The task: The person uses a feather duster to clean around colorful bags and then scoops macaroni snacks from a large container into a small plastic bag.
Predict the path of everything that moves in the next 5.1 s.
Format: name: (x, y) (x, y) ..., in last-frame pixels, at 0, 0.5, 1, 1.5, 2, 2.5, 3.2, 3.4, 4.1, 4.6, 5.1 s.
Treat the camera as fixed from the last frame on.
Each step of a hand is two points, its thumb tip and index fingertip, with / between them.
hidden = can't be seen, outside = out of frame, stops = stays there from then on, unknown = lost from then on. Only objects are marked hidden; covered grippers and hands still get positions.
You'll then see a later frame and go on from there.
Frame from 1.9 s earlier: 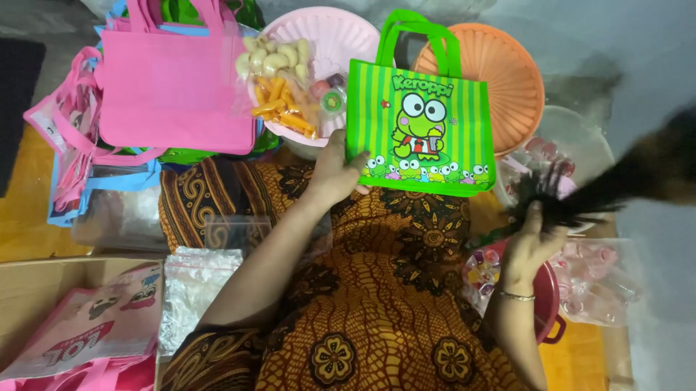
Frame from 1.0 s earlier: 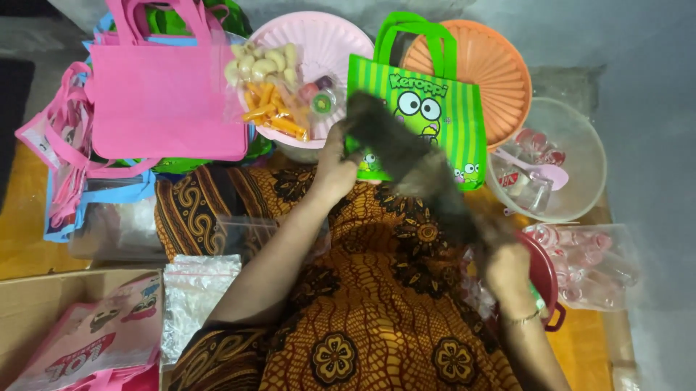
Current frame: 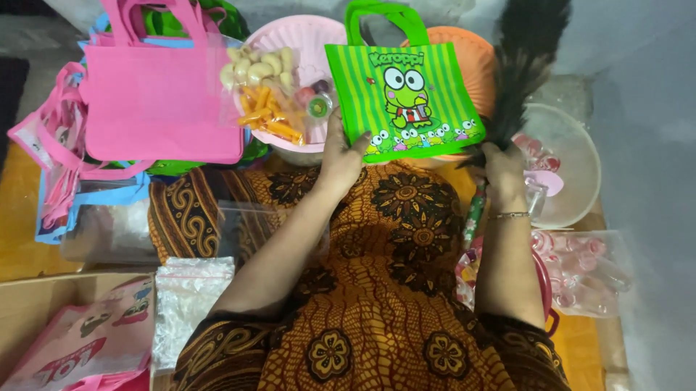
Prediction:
green Keroppi tote bag: (405, 101) (405, 103) (407, 110) (424, 89) (440, 97) (433, 101) (430, 104) (434, 103) (439, 102) (460, 114) (440, 79)
black feather duster: (515, 87) (519, 94) (550, 129) (548, 112) (558, 122) (553, 103) (453, 137) (492, 133) (582, 132) (624, 131) (543, 121)
left hand: (369, 133)/(355, 105) (368, 129)/(354, 112) (369, 136)/(339, 110) (381, 112)/(377, 80) (405, 160)/(425, 144) (414, 174)/(417, 147) (416, 163)/(419, 151) (405, 161)/(419, 150) (402, 162)/(435, 133) (412, 99)/(427, 73) (371, 74)/(357, 37)
right hand: (483, 148)/(483, 143) (515, 150)/(521, 150) (551, 196)/(551, 180) (556, 186)/(559, 161) (551, 211)/(555, 183) (555, 184)/(560, 161) (518, 209)/(503, 172) (535, 201)/(519, 173) (584, 199)/(585, 177) (594, 211)/(603, 183) (561, 177)/(558, 170)

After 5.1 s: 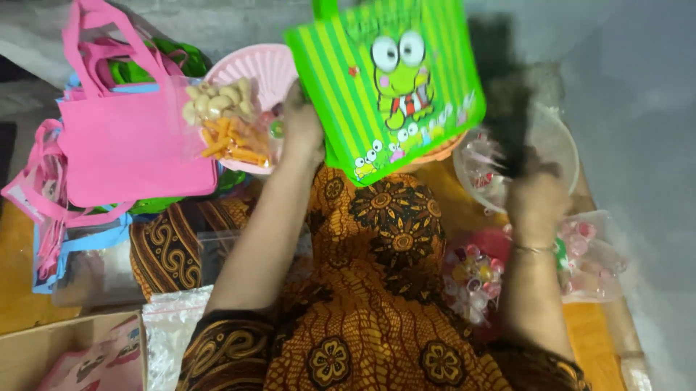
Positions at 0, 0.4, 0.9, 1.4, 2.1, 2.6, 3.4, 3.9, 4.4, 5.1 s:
green Keroppi tote bag: (389, 89) (376, 110) (384, 113) (381, 113) (392, 116) (400, 152) (406, 166) (400, 155) (409, 137) (464, 94)
black feather duster: (502, 114) (462, 120) (517, 98) (520, 107) (495, 98) (432, 52) (432, 61) (468, 62) (544, 71) (622, 111)
left hand: (322, 94)/(304, 61) (342, 106)/(309, 98) (349, 134)/(315, 99) (343, 135)/(317, 91) (339, 87)/(334, 79) (389, 129)/(383, 126) (404, 137)/(406, 135) (377, 135)/(377, 116) (388, 111)/(348, 149) (423, 49)/(405, 18)
right hand: (527, 167)/(525, 159) (492, 205)/(486, 189) (524, 181)/(530, 160) (523, 178)/(531, 162) (491, 183)/(492, 172) (423, 114)/(427, 124) (399, 126)/(415, 128) (436, 143)/(441, 127) (479, 152)/(485, 141) (523, 148)/(540, 167)

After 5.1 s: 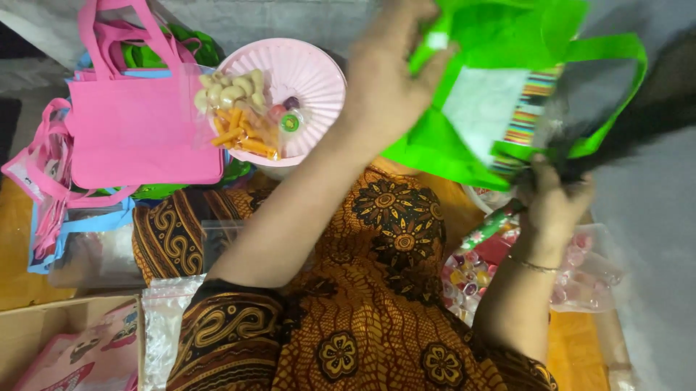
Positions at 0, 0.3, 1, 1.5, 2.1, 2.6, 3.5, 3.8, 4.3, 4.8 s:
green Keroppi tote bag: (484, 98) (439, 131) (528, 95) (594, 110) (610, 144) (605, 163) (463, 54) (432, 73) (447, 109) (444, 119)
black feather duster: (636, 125) (614, 142) (538, 211) (485, 198) hidden hidden (519, 136) (542, 175) (512, 144) (481, 200)
left hand: (450, 50)/(436, 17) (425, 80)/(435, 59) (529, 193)/(516, 181) (506, 160)/(502, 149) (467, 150)/(489, 113) (470, 162)/(478, 117) (449, 110)/(426, 42) (397, 48)/outside (393, 60)/(410, 11) (392, 83)/(407, 40)
right hand: (535, 155)/(550, 175) (573, 201)/(560, 217) (527, 200)/(522, 191) (482, 213)/(485, 204) (540, 225)/(532, 225) (512, 218)/(510, 212) (510, 203)/(513, 192) (572, 269)/(572, 273) (504, 184)/(500, 173) (485, 169)/(481, 156)

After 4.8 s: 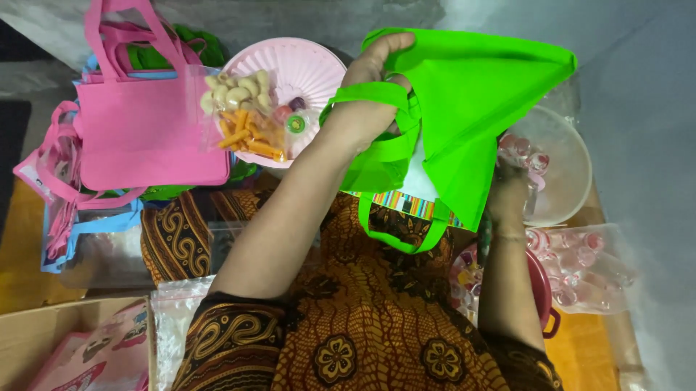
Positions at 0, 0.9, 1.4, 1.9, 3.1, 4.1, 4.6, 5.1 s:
green Keroppi tote bag: (451, 119) (474, 131) (409, 221) (381, 220) (380, 239) (387, 242) (380, 248) (370, 245)
black feather duster: (489, 201) (449, 163) stops
left hand: (397, 82)/(412, 38) (372, 127)/(396, 58) (350, 192)/(315, 203) (319, 201)/(284, 214) (314, 248)/(316, 172) (313, 245)/(307, 167) (325, 251)/(323, 173) (354, 273)/(363, 196)
right hand: (493, 168)/(489, 154) (640, 156)/(642, 159) (504, 117)/(508, 128) (440, 103)/(436, 98) (467, 255)/(509, 211) (486, 320)/(460, 281) (507, 268)/(512, 256) (506, 181)/(512, 103)

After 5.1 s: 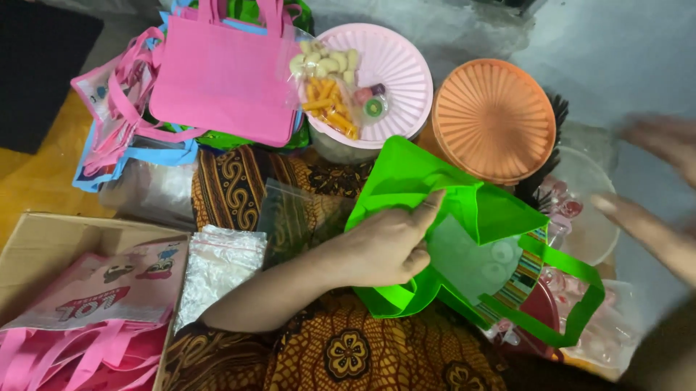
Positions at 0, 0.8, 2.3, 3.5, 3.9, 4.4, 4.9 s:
green Keroppi tote bag: (440, 234) (411, 213) (429, 229) (396, 241) (394, 242) (413, 226) (425, 221)
packet of orange snack sticks: (328, 106) (328, 106) (328, 106) (311, 98) (320, 93) (398, 82) (452, 240)
bunch of small jelly cups: (371, 100) (373, 96) (434, 198) hidden hidden hidden (428, 185)
left hand: (419, 255)/(442, 186) (414, 258)/(433, 198) (424, 212)/(443, 152) (410, 233)/(410, 225) (408, 234)/(425, 212) (406, 223)/(438, 185) (406, 203)/(435, 155)
right hand: (602, 200)/(631, 130) (370, 114)/(373, 102) (443, 185)/(449, 186) (293, 126)/(299, 52) (331, 89)/(319, 82) (380, 49)/(376, 30) (455, 251)/(427, 221)

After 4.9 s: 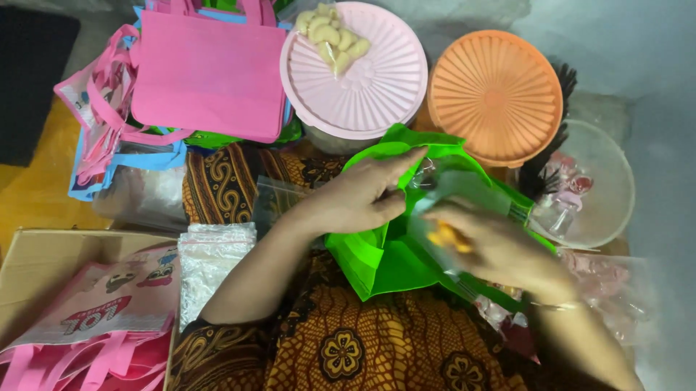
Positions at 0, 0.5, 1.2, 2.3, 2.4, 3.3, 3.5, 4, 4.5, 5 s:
green Keroppi tote bag: (419, 217) (421, 221) (411, 218) (411, 219) (415, 222) (423, 219) (429, 221) (436, 221) (436, 217) (428, 214)
packet of orange snack sticks: (448, 236) (431, 217) (411, 194) (411, 194) (411, 194) (411, 194) (411, 194) (411, 194) (411, 194) hidden
packet of cream macaroni snacks: (332, 37) (332, 37) (332, 37) (491, 227) (453, 235) (408, 214) (408, 214) (408, 214) (408, 214) hidden
clear plastic drink cup: (554, 215) (554, 215) (554, 215) (554, 215) (554, 215) (554, 215) (554, 215) (548, 220) (607, 218) (402, 232)
left hand: (398, 199)/(426, 146) (404, 206)/(434, 153) (395, 213)/(420, 163) (382, 200)/(409, 151) (389, 200)/(417, 145) (388, 201)/(415, 152) (392, 205)/(420, 155) (397, 209)/(426, 164) (399, 206)/(427, 161) (396, 205)/(422, 160)
right hand: (452, 246)/(422, 216) (392, 210)/(392, 196) (371, 69)/(375, 27) (521, 278)/(498, 210) (480, 273)/(460, 218) (534, 205)/(527, 201) (604, 190)/(597, 183) (547, 208)/(559, 196) (608, 234)/(633, 203) (390, 249)/(397, 220)

